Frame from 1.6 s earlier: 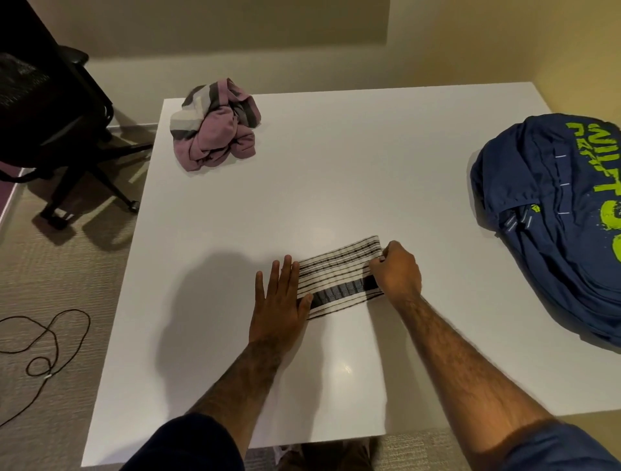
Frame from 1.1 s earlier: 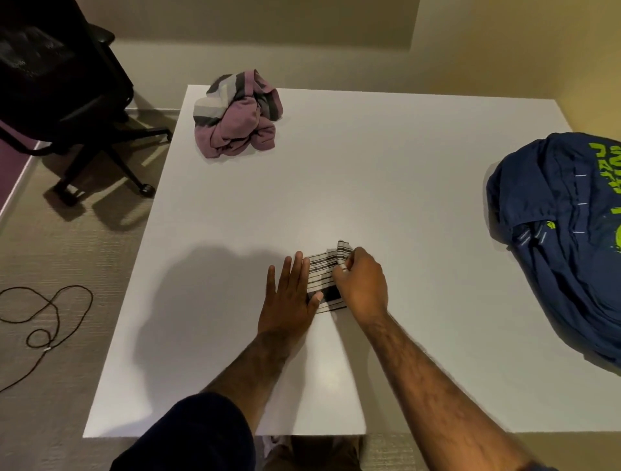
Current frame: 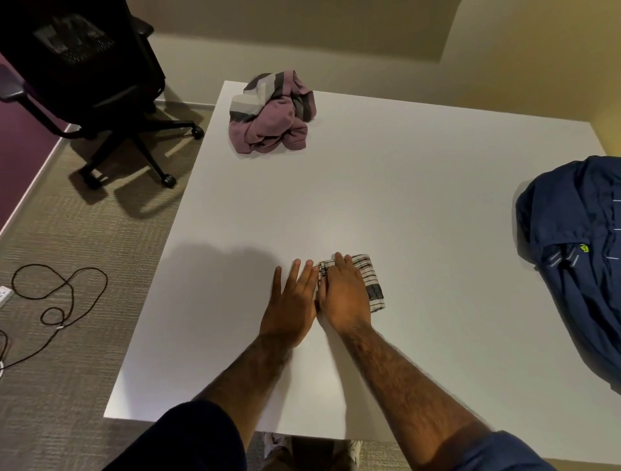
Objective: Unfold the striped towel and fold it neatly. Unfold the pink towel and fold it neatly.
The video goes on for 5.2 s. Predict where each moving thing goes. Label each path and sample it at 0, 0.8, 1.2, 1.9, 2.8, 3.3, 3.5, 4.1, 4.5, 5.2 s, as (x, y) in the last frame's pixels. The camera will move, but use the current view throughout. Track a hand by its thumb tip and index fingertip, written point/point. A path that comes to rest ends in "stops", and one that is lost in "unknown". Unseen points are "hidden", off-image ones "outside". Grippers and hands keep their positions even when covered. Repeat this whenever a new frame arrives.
black and white striped towel: (353, 283) (345, 282) (346, 283) (351, 283) (392, 251) (462, 182) (470, 169) (475, 158) stops
left hand: (314, 298)/(312, 269) (345, 286)/(336, 259) (346, 290)/(336, 260) (344, 287)/(337, 254) (397, 242)/(388, 223) (466, 184)/(463, 158) (475, 166)/(470, 144) (458, 161)/(451, 136) (392, 155)/(380, 128) (239, 130)/(216, 94)
right hand: (325, 275)/(327, 264) (350, 282)/(358, 255) (350, 281)/(359, 253) (366, 276)/(371, 254) (402, 252)/(408, 227) (464, 197)/(471, 176) (471, 179)/(480, 161) (469, 165)/(482, 151) (425, 158)/(443, 136) (315, 138)/(345, 102)

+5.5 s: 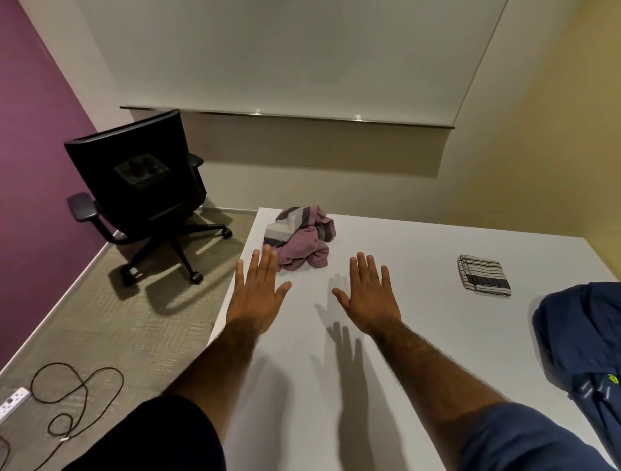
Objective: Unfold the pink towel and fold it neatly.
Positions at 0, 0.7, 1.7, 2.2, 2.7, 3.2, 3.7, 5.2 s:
pink shirt with grey stripes: (300, 238) (300, 238) (321, 259) (363, 302) (374, 309) (394, 314) (394, 316) (377, 332)
left hand: (289, 279)/(271, 249) (308, 257)/(298, 237) (324, 300)/(312, 282) (352, 355)/(337, 335) (373, 328)/(355, 303) (398, 282)/(403, 260) (391, 292)/(390, 284) (366, 229)/(352, 208)
right hand: (336, 285)/(355, 257) (311, 274)/(313, 254) (363, 314)/(368, 305) (457, 375)/(462, 375) (446, 361)/(456, 340) (499, 350)/(493, 317) (494, 357)/(493, 321) (477, 346)/(486, 302)

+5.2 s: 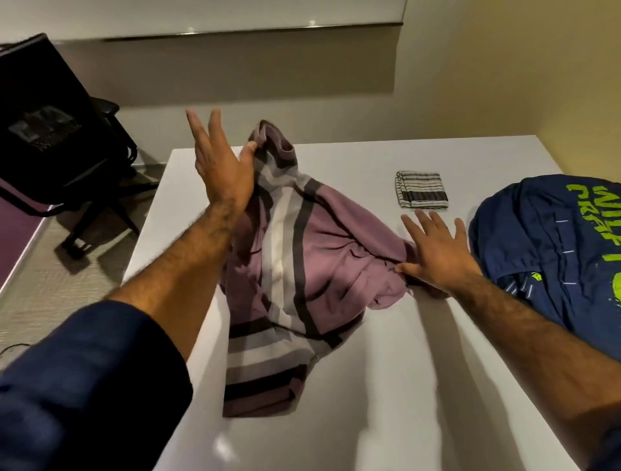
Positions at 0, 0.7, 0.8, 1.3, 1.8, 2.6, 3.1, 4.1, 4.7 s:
pink shirt with grey stripes: (301, 267) (309, 276) (303, 283) (285, 300) (300, 313) (309, 317) (311, 321) (311, 287) (298, 288)
left hand: (249, 146)/(227, 121) (265, 335)/(233, 311) (252, 340)/(222, 318) (217, 365)/(192, 338) (216, 366)/(192, 340) (230, 320)/(214, 291) (237, 304)/(223, 288) (222, 177)/(220, 168) (261, 254)/(250, 236)
right hand: (397, 265)/(408, 216) (384, 311)/(384, 299) (381, 331)/(378, 322) (399, 326)/(396, 300) (455, 367)/(479, 348) (414, 292)/(429, 281) (410, 265)/(412, 243) (429, 213)/(436, 207) (403, 245)/(412, 240)

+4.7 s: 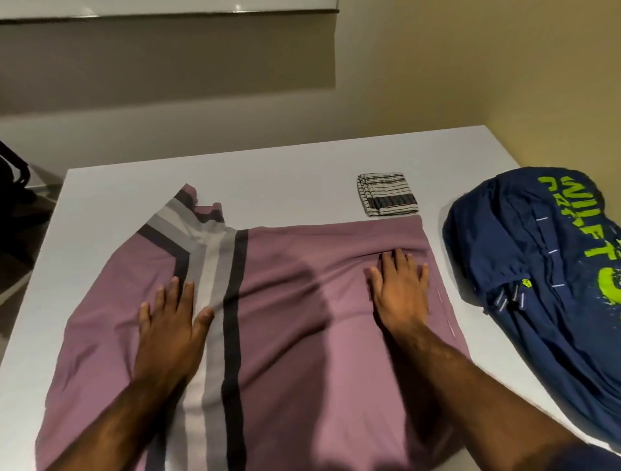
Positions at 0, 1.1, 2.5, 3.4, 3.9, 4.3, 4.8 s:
pink shirt with grey stripes: (262, 340) (280, 325) (283, 370) (290, 408) (282, 404) (280, 415) (294, 448)
left hand: (207, 304)/(190, 278) (200, 212)/(198, 211) outside outside outside outside outside
right hand: (382, 265)/(389, 255) (427, 189)/(423, 182) (487, 436)/(492, 438) (481, 459)/(495, 412) (490, 457)/(507, 428) (504, 415)/(497, 405) (513, 402)/(506, 383)

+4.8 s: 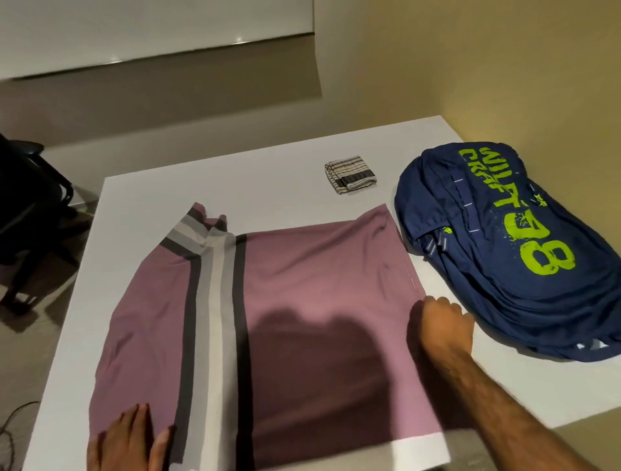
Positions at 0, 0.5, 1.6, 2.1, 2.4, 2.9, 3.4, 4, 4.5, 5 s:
pink shirt with grey stripes: (264, 345) (284, 320) (259, 299) (259, 297) (258, 288) (258, 291) (252, 301) stops
left hand: (173, 410)/(150, 409) (201, 237)/(206, 210) (161, 222)/(162, 206) (196, 237)/(197, 230) (183, 220)/(183, 220) (191, 218)/(189, 214) (206, 335)/(181, 337) (230, 333)/(207, 315) (231, 302)/(210, 283) (205, 279)/(182, 266)
right hand: (428, 312)/(426, 302) (386, 217)/(381, 214) (365, 198)/(364, 196) (352, 206)/(354, 210) (366, 188)/(367, 188) (363, 180)/(368, 179) (281, 314)/(293, 286) (370, 288)/(390, 272) (328, 258)/(345, 238) (307, 244)/(317, 226)

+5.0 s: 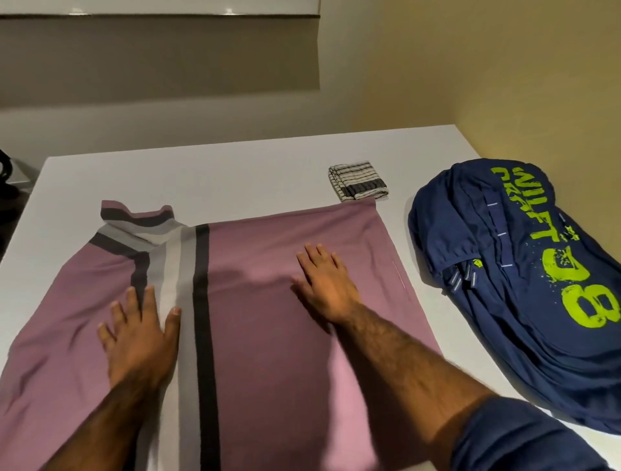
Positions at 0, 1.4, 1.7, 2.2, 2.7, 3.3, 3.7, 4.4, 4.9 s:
left hand: (174, 307)/(144, 287) (80, 316)/(64, 292) (147, 329)/(131, 299) (144, 332)/(120, 309) (145, 333)/(118, 308) (142, 333)/(120, 305) (144, 332)/(119, 306) (149, 334)/(124, 317) (147, 331)/(122, 307)
right hand: (309, 267)/(320, 244) (233, 266)/(250, 236) (218, 279)/(239, 249) (365, 284)/(376, 262) (411, 296)/(416, 303) (408, 291)/(408, 290) (399, 286)/(405, 287) (343, 291)/(359, 266) (346, 264)/(368, 244)

